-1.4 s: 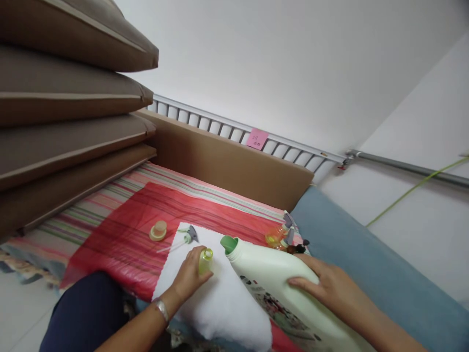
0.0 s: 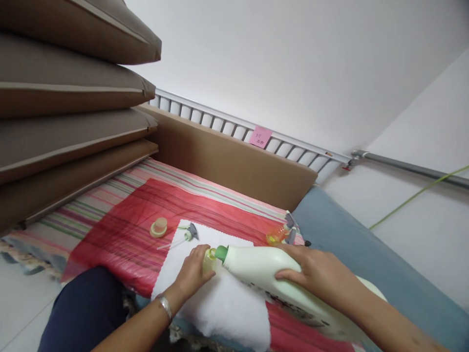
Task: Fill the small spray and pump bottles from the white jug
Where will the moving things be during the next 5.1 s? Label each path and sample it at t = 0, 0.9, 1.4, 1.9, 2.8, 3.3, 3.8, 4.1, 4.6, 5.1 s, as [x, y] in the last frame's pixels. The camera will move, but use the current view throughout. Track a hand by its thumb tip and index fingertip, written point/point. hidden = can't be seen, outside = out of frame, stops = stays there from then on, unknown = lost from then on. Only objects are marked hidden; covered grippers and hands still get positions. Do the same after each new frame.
white jug with green spout: [293, 289] [297, 288] [297, 285] [298, 282] [297, 279] stops

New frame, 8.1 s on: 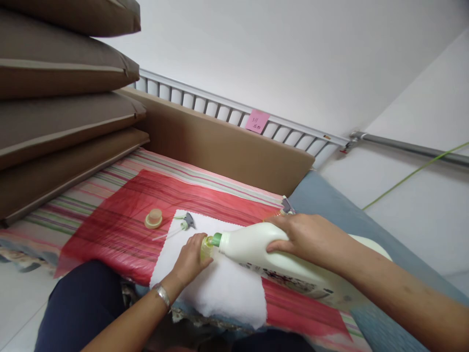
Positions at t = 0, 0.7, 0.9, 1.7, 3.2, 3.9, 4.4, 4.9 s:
white jug with green spout: [293, 260] [294, 260] [294, 260] [295, 261] [295, 260] [297, 264] [284, 281] [265, 213]
small yellow-green clear bottle: [205, 249] [206, 250] [206, 250] [206, 250] [207, 250] [206, 249] [199, 247] [184, 229]
left hand: [209, 257]/[209, 237] [210, 258]/[209, 238] [209, 258]/[209, 237] [210, 258]/[210, 237] [210, 258]/[209, 237] [209, 257]/[209, 237] [203, 259]/[202, 232] [189, 227]/[181, 213]
right hand: [268, 244]/[268, 228] [269, 243]/[267, 227] [269, 242]/[268, 227] [268, 244]/[267, 227] [268, 243]/[268, 228] [269, 246]/[271, 232] [283, 261]/[281, 252] [271, 216]/[273, 225]

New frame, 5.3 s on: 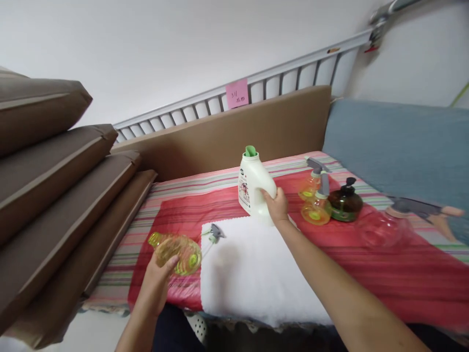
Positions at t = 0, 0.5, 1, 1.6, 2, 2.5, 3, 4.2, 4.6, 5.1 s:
small yellow-green clear bottle: [178, 254] [222, 268] [223, 270] [224, 269] [224, 264] [227, 263] [228, 264] [224, 265] [220, 271] [219, 268]
gray spray head with pale green trigger: [215, 233] [215, 233] [216, 233] [213, 225] [234, 207] [219, 236] [219, 240] [230, 239] [232, 238] [212, 243]
left hand: [176, 253]/[171, 239] [227, 274]/[212, 253] [229, 278]/[215, 255] [229, 272]/[216, 253] [231, 271]/[218, 251] [235, 271]/[220, 249] [236, 273]/[221, 250] [235, 271]/[220, 250] [222, 269]/[212, 244] [217, 254]/[213, 249]
right hand: [261, 189]/[272, 194] [264, 199]/[268, 198] [215, 227]/[220, 225] [211, 214]/[213, 218] [235, 210]/[236, 203] [218, 239]/[214, 236] [216, 247]/[217, 246] [221, 257]/[223, 244] [221, 254]/[222, 242] [215, 280]/[223, 248]

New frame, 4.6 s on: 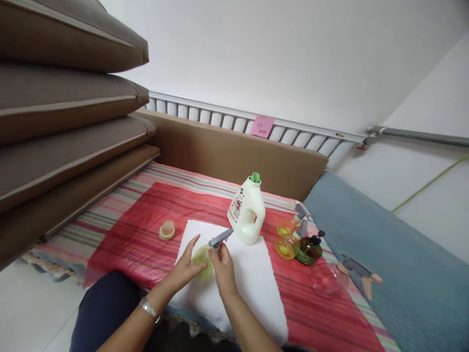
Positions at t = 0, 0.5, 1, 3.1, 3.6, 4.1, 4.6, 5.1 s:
small yellow-green clear bottle: [203, 262] [202, 260] [202, 258] [234, 293] [258, 279] [275, 270] [288, 263] [288, 263]
gray spray head with pale green trigger: [220, 239] [206, 236] [202, 220] [243, 273] [272, 258] [288, 249] [299, 243] [299, 243]
left hand: [206, 260]/[201, 237] [208, 246]/[205, 241] [196, 225]/[198, 220] [236, 278]/[228, 248] unknown
right hand: [210, 248]/[212, 238] [191, 269]/[207, 244] [195, 273]/[210, 241] [215, 319]/[228, 262] unknown

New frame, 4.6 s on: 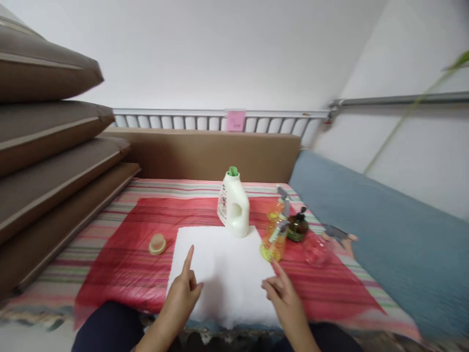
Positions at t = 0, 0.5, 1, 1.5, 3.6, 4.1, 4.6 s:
white jug with green spout: [234, 203] [234, 203] [234, 203] [234, 203] [209, 237] [211, 237] [207, 233]
left hand: [199, 280]/[188, 247] [185, 249]/[166, 218] [187, 243]/[166, 212] [191, 256]/[177, 227] [205, 244]/[196, 226] [205, 248]/[195, 233] [189, 241]/[192, 227]
right hand: [267, 279]/[271, 261] [251, 246]/[264, 215] [251, 239]/[265, 206] [248, 242]/[258, 215] [248, 273]/[245, 263] [263, 246]/[281, 236] [267, 250]/[282, 237]

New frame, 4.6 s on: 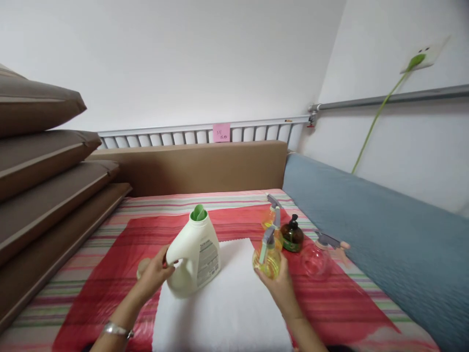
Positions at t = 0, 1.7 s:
small yellow-green clear bottle: [267, 262] [209, 348]
gray spray head with pale green trigger: [268, 237] [208, 294]
left hand: [173, 266]/[178, 249] [217, 307]/[218, 278]
right hand: [258, 266]/[273, 249] outside/[214, 295]

